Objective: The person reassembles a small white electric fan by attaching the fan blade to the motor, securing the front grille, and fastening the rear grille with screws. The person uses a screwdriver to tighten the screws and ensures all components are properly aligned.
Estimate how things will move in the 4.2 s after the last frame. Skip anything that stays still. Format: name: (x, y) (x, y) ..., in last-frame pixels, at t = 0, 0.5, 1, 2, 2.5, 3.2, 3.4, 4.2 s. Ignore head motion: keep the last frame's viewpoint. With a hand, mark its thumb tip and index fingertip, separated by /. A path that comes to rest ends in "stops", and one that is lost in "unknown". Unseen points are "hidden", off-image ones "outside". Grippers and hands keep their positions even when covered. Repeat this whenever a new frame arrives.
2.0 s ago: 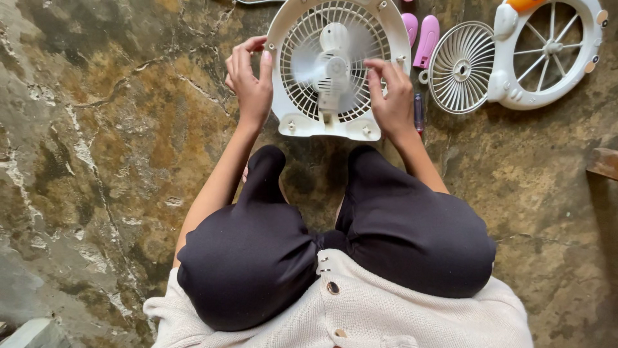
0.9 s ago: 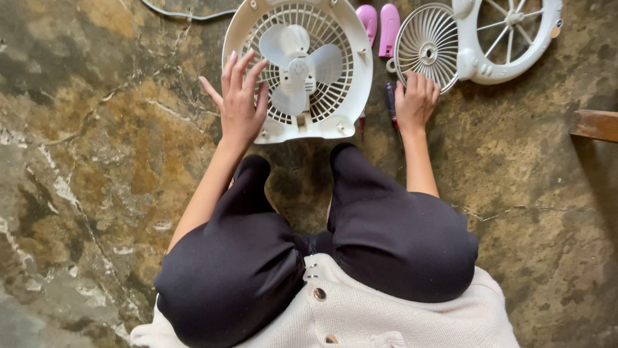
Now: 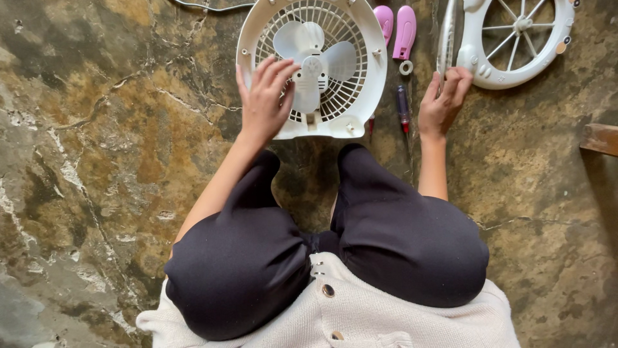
round white spiral grille: (447, 41) (445, 41) (309, 73) (489, 33) (449, 68) (462, 85) stops
white bunny fan cover with carrot: (521, 24) (521, 24) (521, 24) (521, 24) (521, 24) (554, 2) (555, 3) outside
left hand: (292, 87)/(296, 67) (242, 62)/(239, 42) (266, 79)/(258, 54) (265, 69)/(263, 44) (261, 67)/(266, 50) (258, 64)/(257, 43) (254, 67)/(253, 45) (238, 44)/(238, 16)
right hand: (438, 75)/(442, 77) (498, 71)/(503, 57) (360, 78)/(371, 50) (492, 62)/(500, 56) (442, 113)/(444, 104) (485, 45)/(509, 27) (487, 39)/(516, 20) (390, 92)/(378, 80)

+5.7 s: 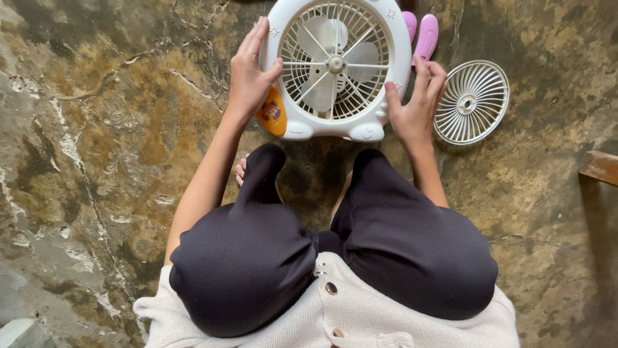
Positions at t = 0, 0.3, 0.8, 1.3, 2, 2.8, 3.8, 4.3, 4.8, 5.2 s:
white fan body with rear grille: (335, 70) (335, 70) (335, 70) (335, 70) (335, 70) (335, 70) (335, 70) (335, 70) (335, 70) (342, 49)
three-blade fan propeller: (334, 64) (334, 64) (334, 64) (334, 64) (334, 64) (334, 64) (334, 64) (334, 64) (334, 64) (342, 47)
white bunny fan cover with carrot: (335, 64) (338, 65) (340, 61) (341, 63) (343, 64) (344, 65) (359, 65) (372, 68) (402, 61) (403, 47)
left hand: (277, 60)/(263, 14) (277, 63)/(266, 15) (277, 56)/(266, 7) (278, 56)/(268, 8) (278, 57)/(269, 5) (283, 38)/(260, 9) (348, 82)/(351, 45) (344, 82)/(356, 52) (407, 109)/(413, 47) (398, 107)/(429, 39)
right hand: (385, 87)/(411, 57) (382, 92)/(416, 56) (386, 85)/(416, 49) (385, 90)/(415, 54) (383, 90)/(415, 56) (403, 68)/(397, 61) (402, 66)/(407, 50) (399, 72)/(396, 59) outside outside

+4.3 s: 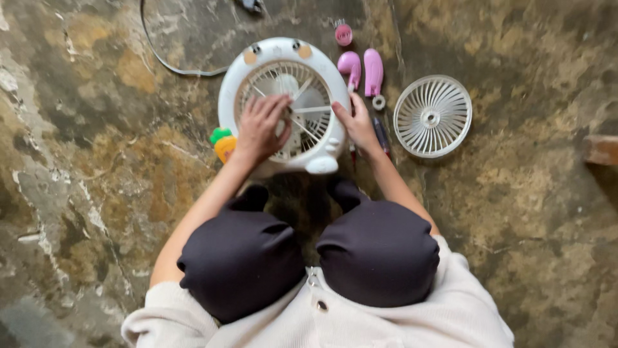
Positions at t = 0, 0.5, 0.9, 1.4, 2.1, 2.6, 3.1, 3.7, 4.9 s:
white fan body with rear grille: (285, 108) (285, 108) (282, 99) (286, 92) (285, 73) stops
three-blade fan propeller: (287, 104) (287, 104) (283, 98) hidden hidden (278, 67) stops
white bunny fan cover with carrot: (285, 108) (281, 103) (280, 96) (260, 94) (270, 65) (273, 77) (284, 78) (310, 55) (290, 65)
left hand: (287, 124)/(288, 98) (349, 134)/(333, 85) (343, 134)/(343, 76) (311, 118)/(280, 55) (330, 104)/(308, 34) (343, 118)/(317, 51) (361, 130)/(354, 77) (233, 62)/(222, 38) (237, 90)/(212, 72)
right hand: (337, 106)/(336, 97) (361, 29)/(357, 25) (345, 13)/(336, 8) (344, 19)/(344, 18) (350, 21)/(354, 20) (355, 33)/(348, 37) (368, 65)/(353, 67) (411, 21)/(390, 23) (343, 25)/(336, 17)

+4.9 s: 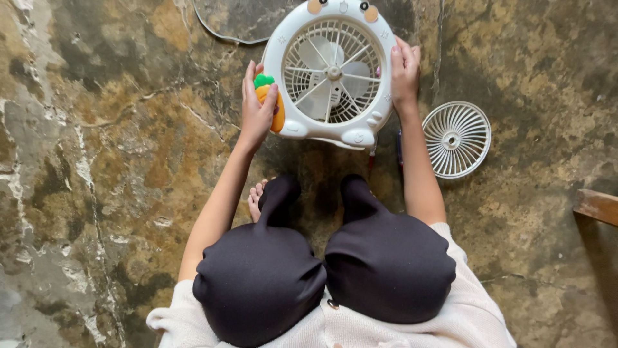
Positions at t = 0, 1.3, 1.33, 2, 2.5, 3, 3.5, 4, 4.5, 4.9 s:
left hand: (274, 86)/(252, 61) (275, 81)/(263, 61) (275, 81)/(263, 61) (278, 76)/(261, 54) (277, 76)/(260, 51) (275, 81)/(264, 54) (277, 80)/(265, 54) (274, 76)/(255, 54) (278, 93)/(255, 81) (296, 133)/(280, 122)
right hand: (397, 47)/(390, 37) (400, 47)/(397, 35) (399, 46)/(399, 32) (381, 53)/(395, 42) (380, 52)/(394, 39) (377, 46)/(391, 34) (375, 52)/(390, 35) (382, 64)/(405, 42) (382, 106)/(391, 99) (374, 137)/(385, 136)

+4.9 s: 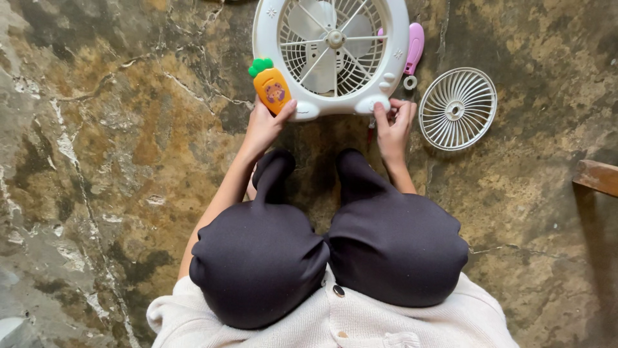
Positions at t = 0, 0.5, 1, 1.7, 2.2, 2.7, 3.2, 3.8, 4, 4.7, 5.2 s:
white fan body with rear grille: (333, 43) (332, 47) (333, 44) (333, 39) (331, 38) (332, 39) (330, 38) (329, 38) (330, 37) (334, 32) (316, 1)
three-blade fan propeller: (332, 40) (331, 40) (332, 38) (333, 33) (330, 32) (332, 34) (330, 33) (328, 34) (328, 33) (330, 24) hidden
left hand: (293, 100)/(275, 87) (296, 104)/(274, 87) (300, 111)/(283, 93) (281, 77)/(260, 56) (287, 58)/(246, 24) (288, 64)/(244, 26) (282, 61)/(243, 22) (276, 56)/(243, 27) (279, 51)/(243, 19) (279, 54)/(254, 22) (281, 66)/(250, 34)
right hand: (377, 104)/(388, 103) (381, 100)/(390, 98) (388, 90)/(391, 91) (399, 51)/(403, 39) (388, 20)/(401, 7) (388, 22)/(401, 0) (385, 25)/(401, 12) (383, 27)/(404, 2) (384, 30)/(402, 9) (411, 13)/(392, 11) (425, 13)/outside

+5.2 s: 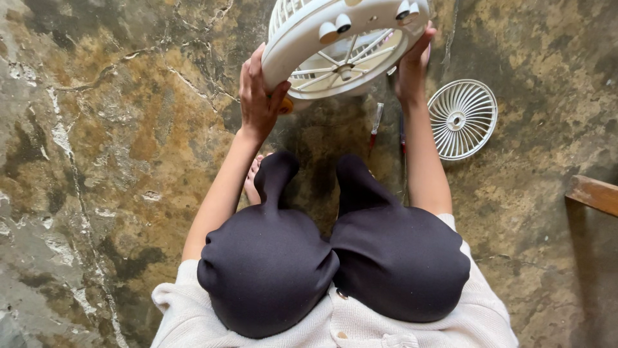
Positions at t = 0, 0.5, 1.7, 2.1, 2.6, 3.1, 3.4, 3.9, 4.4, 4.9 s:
white fan body with rear grille: (328, 19) (329, 18) (325, 22) (325, 23) (328, 20) (327, 20) (326, 17) (326, 54) (323, 65) (323, 65)
white bunny fan cover with carrot: (345, 58) (345, 56) (330, 61) (327, 57) (330, 52) (332, 48) (329, 42) (323, 100) (313, 83) (315, 75)
blue and red handled screwdriver: (403, 133) (403, 133) (403, 133) (403, 133) (403, 133) (403, 133) (403, 133) (403, 133) (403, 133) (392, 116)
left hand: (289, 80)/(261, 48) (295, 78)/(264, 45) (284, 68)/(262, 36) (282, 76)/(259, 38) (292, 71)/(263, 31) (295, 57)/(267, 27) (294, 65)/(266, 24) (270, 76)/(266, 73) (266, 87)/(268, 85) (305, 94)/(296, 69)
right hand: (434, 38)/(406, 14) (430, 34)/(403, 24) (370, 50)/(388, 19) (360, 64)/(389, 28) (359, 57)/(383, 13) (362, 53)/outside (371, 62)/(387, 13) (347, 105)/(348, 110) (339, 134)/(335, 131) (391, 108)/(389, 103)

